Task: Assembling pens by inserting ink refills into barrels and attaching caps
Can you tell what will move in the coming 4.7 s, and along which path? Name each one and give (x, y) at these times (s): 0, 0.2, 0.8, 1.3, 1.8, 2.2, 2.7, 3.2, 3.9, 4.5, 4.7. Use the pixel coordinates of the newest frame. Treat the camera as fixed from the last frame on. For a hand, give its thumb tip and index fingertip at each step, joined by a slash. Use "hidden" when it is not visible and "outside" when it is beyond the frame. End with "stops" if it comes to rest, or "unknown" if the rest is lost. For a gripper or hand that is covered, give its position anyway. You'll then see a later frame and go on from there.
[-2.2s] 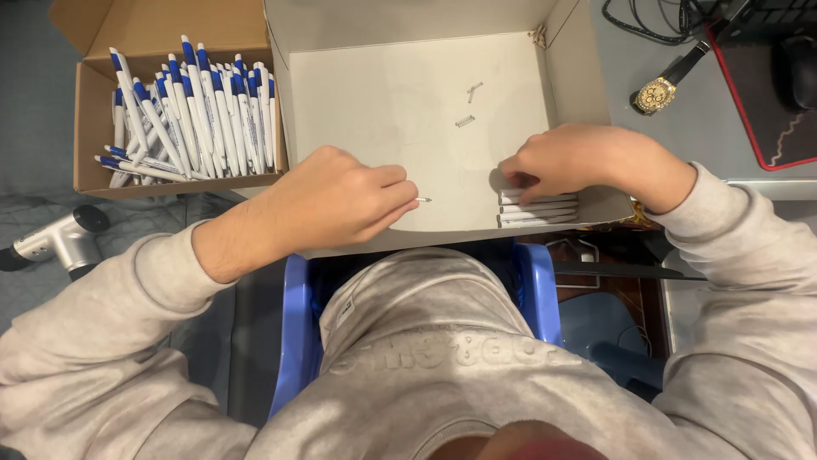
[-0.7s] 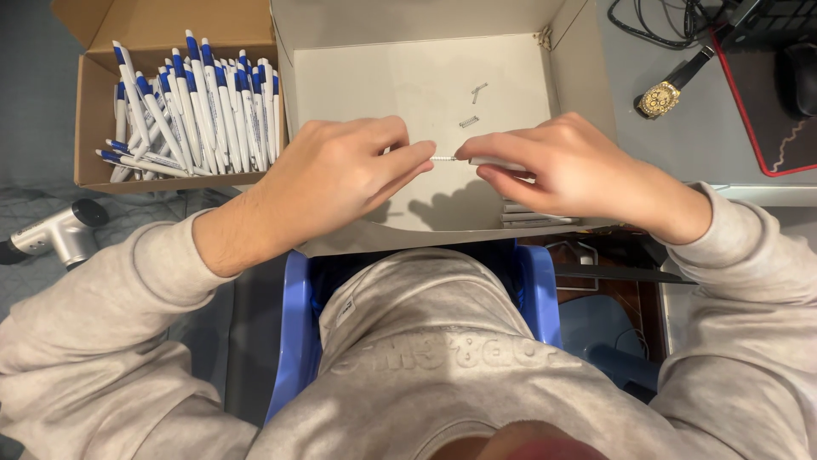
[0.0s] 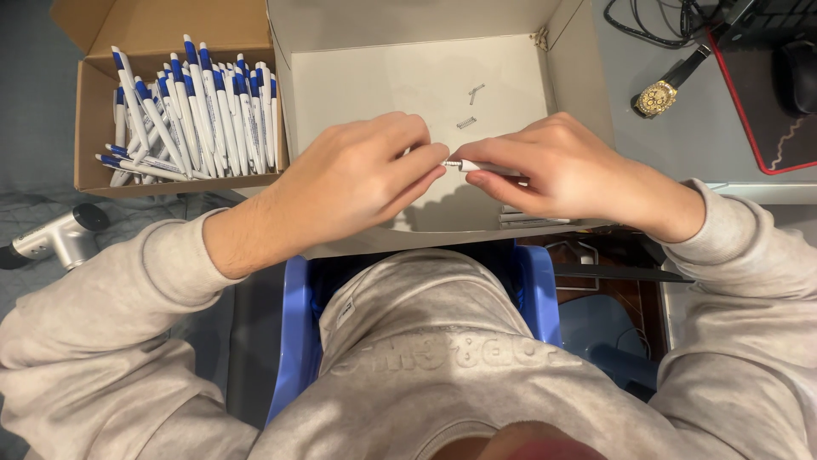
white pen barrel: (492, 169) (490, 170) (483, 174) (466, 175) (463, 175) hidden hidden hidden hidden hidden (439, 185)
left hand: (441, 162)/(423, 162) (438, 165)/(430, 168) (425, 169)/(450, 177) (450, 171)/(432, 177) (439, 174)/(427, 173) (411, 161)/(405, 188) (421, 159)/(413, 175) (413, 163)/(407, 181) (413, 165)/(429, 172) (434, 176)/(443, 173) (435, 185)/(435, 186)
right hand: (475, 172)/(459, 159) (471, 174)/(462, 167) (465, 185)/(462, 177) (465, 186)/(469, 178) (465, 183)/(480, 177) (535, 35)/(548, 50) (556, 29)/(556, 46) (551, 28)/(552, 43) (523, 32)/(538, 28) (466, 141)/(458, 140) (464, 158)/(448, 157)

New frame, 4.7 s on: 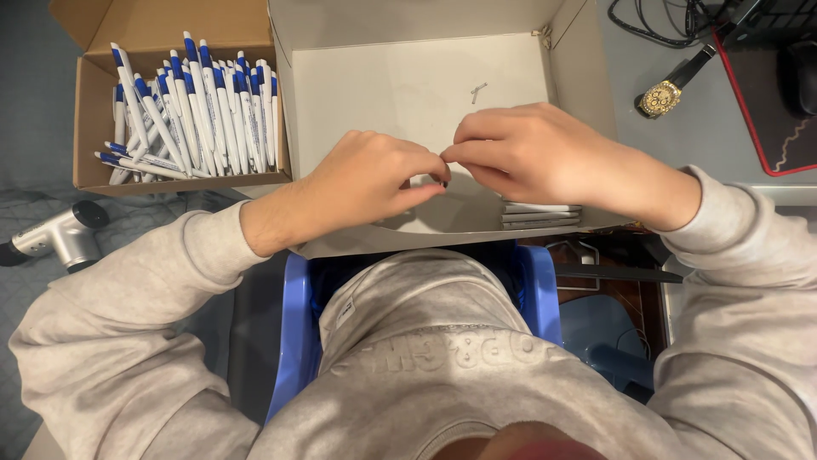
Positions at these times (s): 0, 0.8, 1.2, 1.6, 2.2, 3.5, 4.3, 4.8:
white pen barrel: (442, 184) hidden hidden (435, 176) hidden (441, 185) (442, 185) (486, 162)
left hand: (438, 184)/(437, 185) (427, 183)/(436, 183) (426, 183)/(435, 181) (417, 186)/(418, 172) (321, 155)/(325, 155) (324, 195)/(324, 190) (329, 182)/(326, 184) (373, 157)/(380, 149)
right hand: (467, 157)/(451, 156) (449, 181)/(454, 184) (448, 177)/(454, 182) (454, 173)/(459, 180) (455, 182)/(444, 184) (452, 175)/(435, 180) (452, 178)/(438, 181) (459, 160)/(439, 161)

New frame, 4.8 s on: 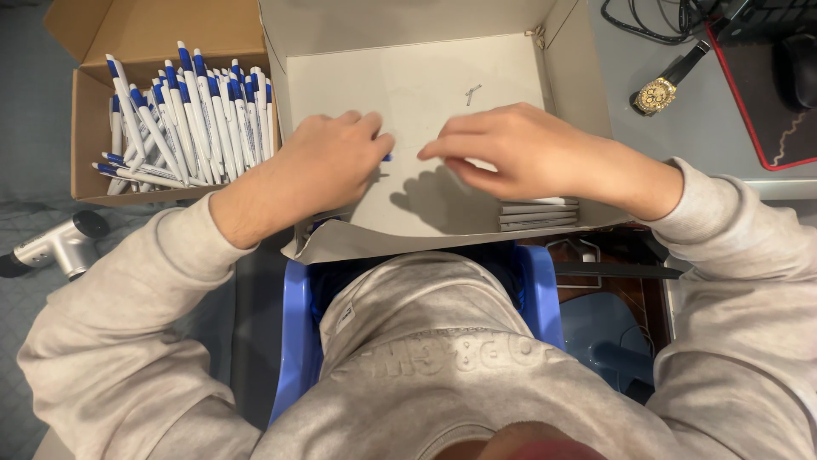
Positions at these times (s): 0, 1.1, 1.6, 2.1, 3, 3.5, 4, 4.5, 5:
white pen barrel: (477, 164) (473, 121) (460, 128) (465, 140) (482, 169) (481, 193) (489, 191) (486, 195) (492, 209)
blue pen cap with clip: (386, 158) (418, 118) (413, 129) (421, 143) (407, 175) (394, 208) (406, 204) (413, 208) (414, 219)
left hand: (366, 161)/(373, 153) (414, 124)/(409, 114) (410, 133)/(403, 123) (424, 149)/(414, 139) (411, 183)/(420, 166) (392, 216)/(403, 194) (409, 209)/(419, 195) (418, 211)/(435, 193) (432, 225)/(444, 204)
right hand: (451, 161)/(431, 163) (450, 126)/(431, 111) (437, 139)/(427, 125) (439, 154)/(437, 139) (533, 172)/(525, 159) (534, 176)/(526, 179) (544, 170)/(529, 179) (551, 181)/(530, 201) (563, 195)/(532, 221)

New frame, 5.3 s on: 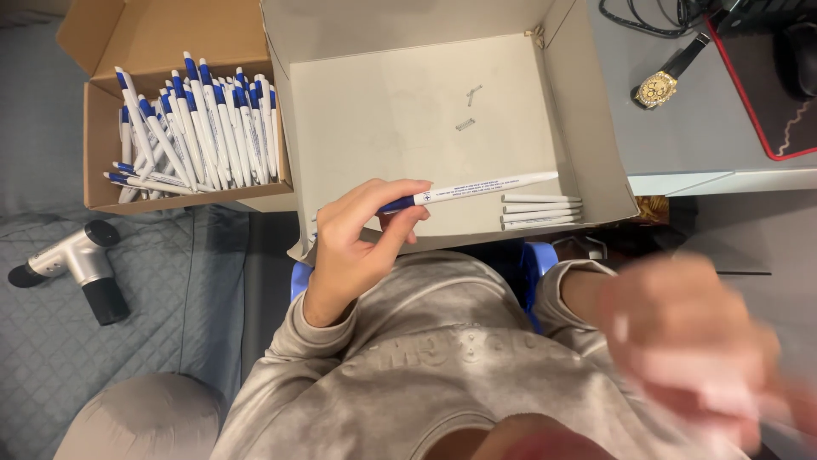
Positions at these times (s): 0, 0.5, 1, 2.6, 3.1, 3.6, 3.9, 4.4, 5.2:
left hand: (418, 204)/(426, 193) (418, 208)/(423, 192) (416, 205)/(422, 192) (414, 198)/(421, 188) (418, 199)/(425, 186) (419, 196)/(426, 184) (423, 196)/(432, 178) (427, 201)/(441, 180) (419, 196)/(428, 179)
right hand: (753, 428)/(649, 370) (626, 407)/outside (635, 407)/(681, 438) (749, 419)/(731, 398) (612, 168)/(588, 173) (526, 171)/(520, 151) (518, 170)/(510, 160) (519, 171)/(510, 176) (506, 175)/(506, 158)

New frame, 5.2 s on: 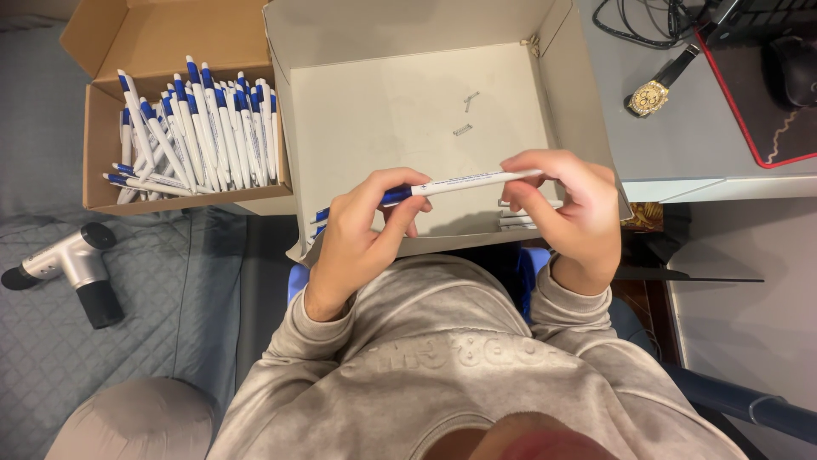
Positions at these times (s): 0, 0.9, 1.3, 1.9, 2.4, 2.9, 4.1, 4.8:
left hand: (419, 200)/(428, 183) (433, 211)/(437, 189) (429, 207)/(425, 191) (418, 206)/(433, 188) (414, 204)/(430, 185) (423, 202)/(425, 182) (405, 192)/(415, 178) (411, 197)/(417, 178)
right hand: (505, 179)/(506, 162) (521, 182)/(525, 216) (506, 188)/(509, 166) (511, 180)/(507, 183) (522, 182)/(522, 210) (530, 179)/(534, 221) (517, 173)/(517, 164) (527, 180)/(521, 196)

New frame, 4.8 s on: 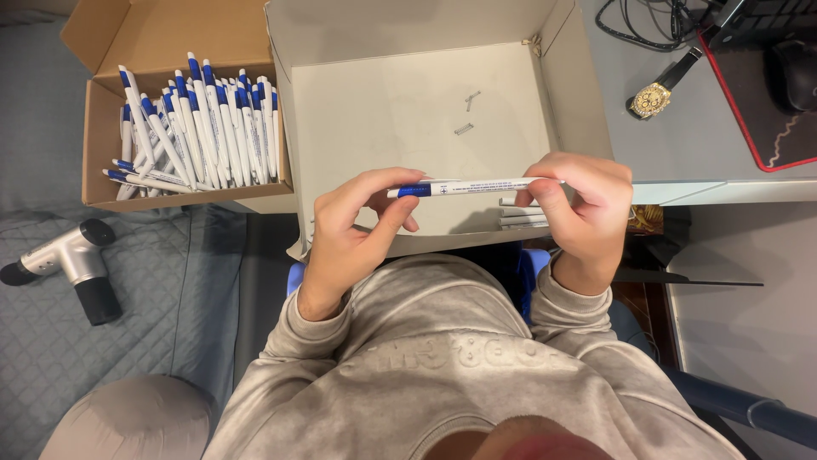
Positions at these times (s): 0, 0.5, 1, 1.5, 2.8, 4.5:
white pen barrel: (488, 185) (488, 188) (487, 184) (487, 181) (143, 91) hidden
blue pen cap with clip: (412, 190) (412, 192) (411, 185) (409, 190) (125, 67) hidden
left hand: (413, 196)/(419, 177) (413, 197)/(421, 179) (413, 193)/(417, 166) (412, 197)/(420, 183) (172, 118)/(97, 82) (138, 78)/(128, 74)
right hand: (530, 180)/(523, 195) (535, 180)/(535, 215) (531, 178)/(525, 203) (522, 179)/(515, 170) (561, 164)/(529, 136) (508, 195)/(496, 196)

